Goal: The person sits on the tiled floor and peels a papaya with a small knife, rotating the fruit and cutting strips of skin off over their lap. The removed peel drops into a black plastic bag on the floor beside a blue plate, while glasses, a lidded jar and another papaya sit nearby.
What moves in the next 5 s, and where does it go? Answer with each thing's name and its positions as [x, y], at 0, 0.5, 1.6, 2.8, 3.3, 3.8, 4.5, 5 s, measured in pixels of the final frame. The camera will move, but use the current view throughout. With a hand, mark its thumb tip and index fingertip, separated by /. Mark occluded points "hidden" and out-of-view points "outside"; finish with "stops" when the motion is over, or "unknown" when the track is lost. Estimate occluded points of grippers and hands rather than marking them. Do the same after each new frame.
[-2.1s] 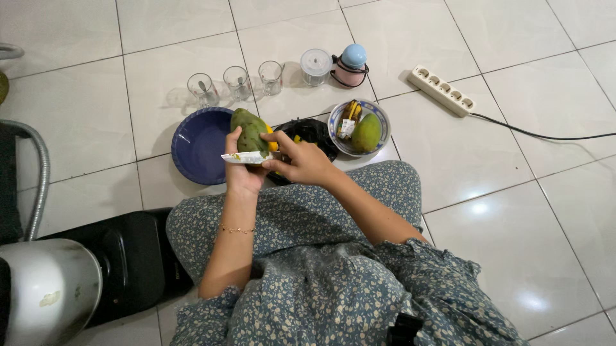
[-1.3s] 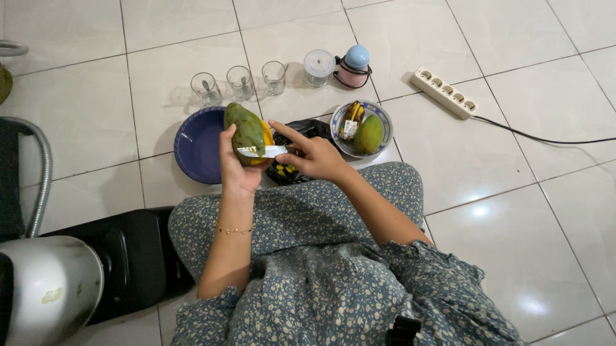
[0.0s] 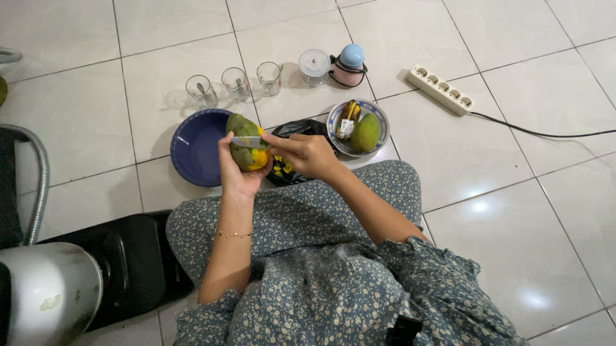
small knife: [262, 143] [296, 115] [294, 114] [266, 162] [264, 161] [262, 158] [264, 151] [260, 147]
left hand: [227, 134]/[248, 131] [224, 133]/[250, 131] [227, 133]/[253, 132] [237, 132]/[256, 130] [238, 133]/[257, 131] [239, 132]/[260, 130] [235, 133]/[258, 129] [233, 133]/[257, 131]
right hand: [275, 154]/[263, 135] [307, 133]/[283, 119] [305, 132]/[282, 121] [273, 172]/[263, 124] [272, 170]/[264, 121] [271, 166]/[266, 118] [275, 158]/[261, 133] [278, 158]/[260, 140]

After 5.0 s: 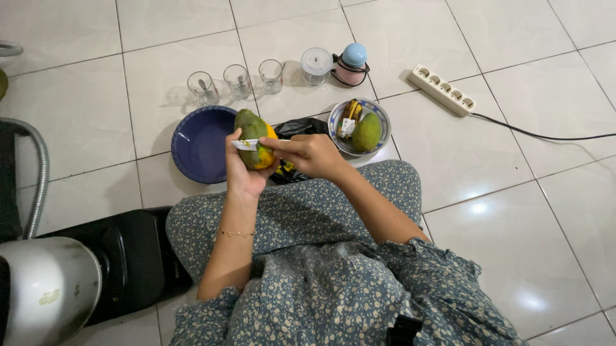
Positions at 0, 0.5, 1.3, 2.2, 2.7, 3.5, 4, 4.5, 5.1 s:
small knife: [262, 146] [279, 120] [277, 135] [269, 151] [270, 147] [268, 142] [265, 139] [292, 116] [290, 114]
right hand: [280, 157]/[262, 139] [292, 135]/[281, 118] [286, 147]/[284, 107] [277, 161]/[271, 112] [278, 156]/[275, 108] [278, 151]/[265, 130] [280, 149]/[266, 131] [296, 131]/[283, 117] [295, 131]/[287, 116]

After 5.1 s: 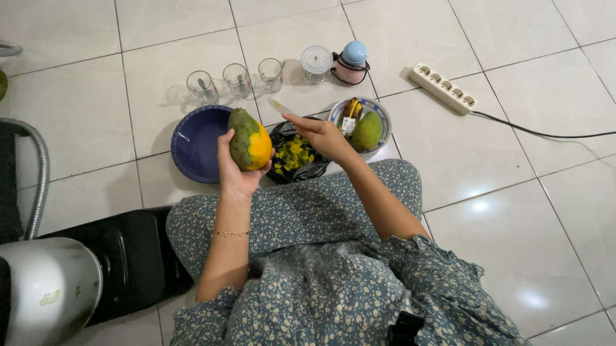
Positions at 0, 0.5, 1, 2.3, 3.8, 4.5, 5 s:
small knife: [290, 113] [268, 156] [272, 154] [271, 146] [272, 120] [299, 115] [300, 116]
right hand: [295, 130]/[286, 115] [278, 166]/[267, 118] [282, 163]/[271, 115] [280, 155]/[274, 111] [288, 135]/[281, 114] [310, 132]/[288, 114] [310, 135]/[286, 118]

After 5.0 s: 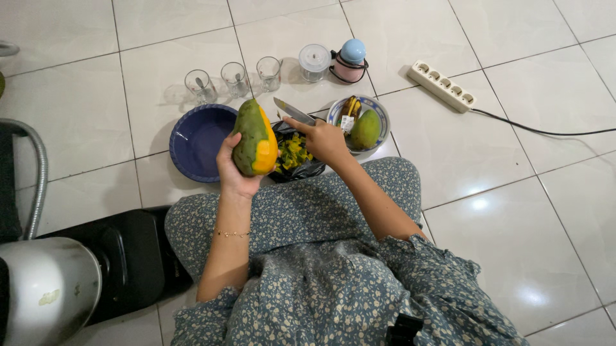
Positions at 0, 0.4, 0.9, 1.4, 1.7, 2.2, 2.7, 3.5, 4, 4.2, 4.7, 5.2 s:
small knife: [299, 115] [274, 132] [271, 152] [269, 151] [271, 150] [272, 145] [273, 142] [260, 140] [282, 109] [297, 111] [294, 111] [279, 120]
left hand: [235, 135]/[250, 124] [235, 134]/[255, 131] [237, 135]/[248, 120] [235, 136]/[243, 120] [236, 137]/[242, 119] [234, 137]/[238, 118] [235, 138]/[240, 119] [234, 138]/[250, 128] [219, 135]/[247, 127] [218, 134]/[246, 126] [224, 134]/[252, 128] [228, 135]/[253, 128]
right hand: [309, 134]/[285, 117] [290, 145]/[288, 104] [279, 162]/[272, 112] [278, 160]/[274, 109] [279, 160]/[277, 107] [280, 155]/[280, 103] [279, 153]/[276, 103] [275, 152]/[259, 129] [296, 126]/[284, 107] [308, 129]/[290, 112] [306, 130]/[288, 108] [288, 136]/[290, 98]

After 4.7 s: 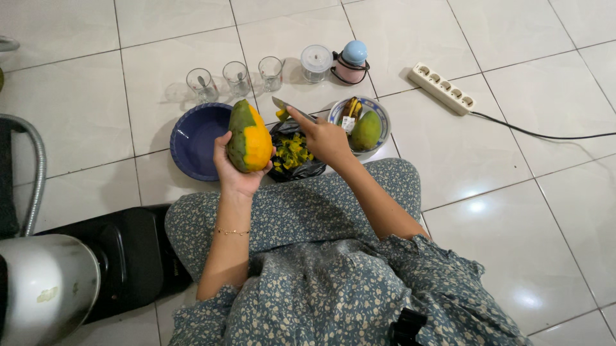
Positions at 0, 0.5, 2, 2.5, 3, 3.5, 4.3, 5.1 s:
large partly peeled green papaya: [248, 137] [251, 138] [259, 142] [258, 142] [259, 142] [261, 143] [249, 141] [257, 143]
small knife: [295, 111] [281, 120] [276, 147] [271, 145] [269, 141] [267, 136] [288, 112] [275, 149]
left hand: [226, 133]/[254, 127] [230, 134]/[255, 128] [242, 144]/[247, 123] [241, 144]/[247, 123] [243, 143]/[248, 125] [246, 140]/[250, 129] [232, 137]/[245, 124] [243, 148]/[247, 122]
right hand: [308, 130]/[290, 108] [290, 136]/[293, 98] [284, 158]/[283, 109] [284, 153]/[271, 123] [284, 153]/[267, 130] [283, 148]/[270, 129] [296, 126]/[285, 105] [282, 159]/[279, 108]

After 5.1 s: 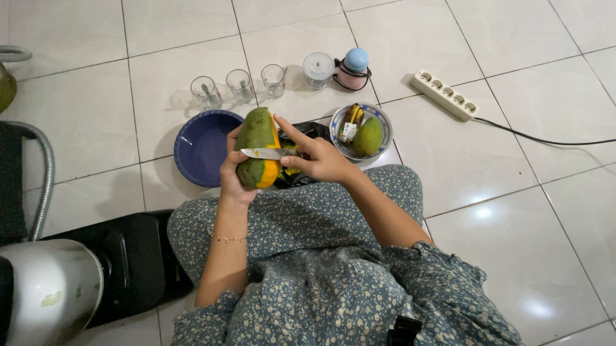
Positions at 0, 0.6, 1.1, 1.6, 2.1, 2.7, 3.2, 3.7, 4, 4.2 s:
small knife: [276, 154] [274, 150] [271, 146] [269, 141] [280, 125] [290, 119] [280, 147] stops
right hand: [283, 163]/[279, 113] [282, 160]/[276, 117] [283, 155]/[271, 133] [283, 150]/[274, 132] [292, 139]/[287, 122] [300, 135]/[284, 115] [286, 157]/[283, 108] stops

